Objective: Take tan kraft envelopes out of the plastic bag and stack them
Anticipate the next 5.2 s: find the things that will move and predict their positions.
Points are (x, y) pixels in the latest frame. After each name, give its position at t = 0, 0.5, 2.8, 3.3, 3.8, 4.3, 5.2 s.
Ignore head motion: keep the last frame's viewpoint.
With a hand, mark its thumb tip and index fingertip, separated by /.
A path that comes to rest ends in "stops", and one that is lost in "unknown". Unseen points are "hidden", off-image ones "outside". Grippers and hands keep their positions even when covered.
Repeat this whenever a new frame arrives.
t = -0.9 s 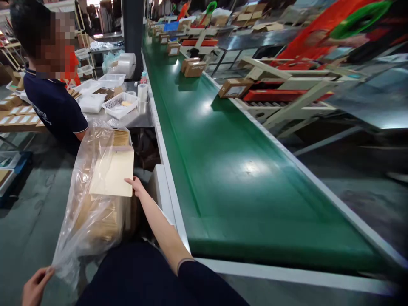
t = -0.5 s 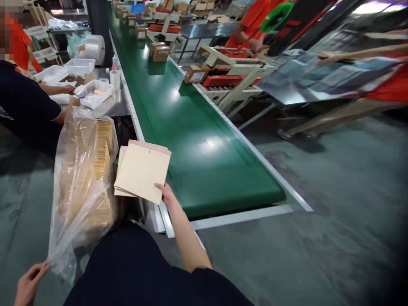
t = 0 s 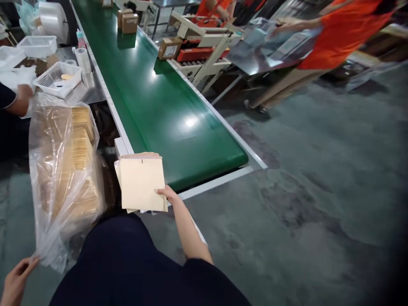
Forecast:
bunch of tan kraft envelopes: (141, 182) (142, 185) (98, 200) (98, 200) (98, 200) (98, 200) hidden
bunch of tan kraft envelopes: hidden hidden (61, 161) (84, 159) (151, 176) (147, 182) (145, 175)
clear plastic bag of envelopes: (65, 174) hidden (63, 193) (60, 193) (60, 180) (63, 182) (70, 190)
right hand: (158, 192)/(155, 185) (154, 183)/(162, 174) (67, 158)/(60, 145) (103, 149)/(103, 138) (171, 194)/(171, 189) (166, 193)/(176, 186) (79, 168)/(75, 157)

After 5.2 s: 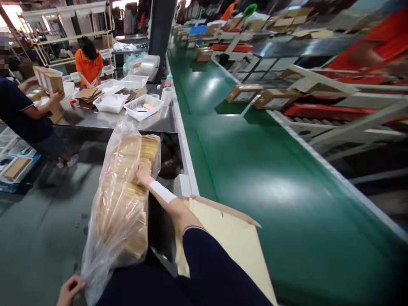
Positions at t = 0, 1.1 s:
right hand: (137, 184)/(137, 172) (131, 187)/(128, 171)

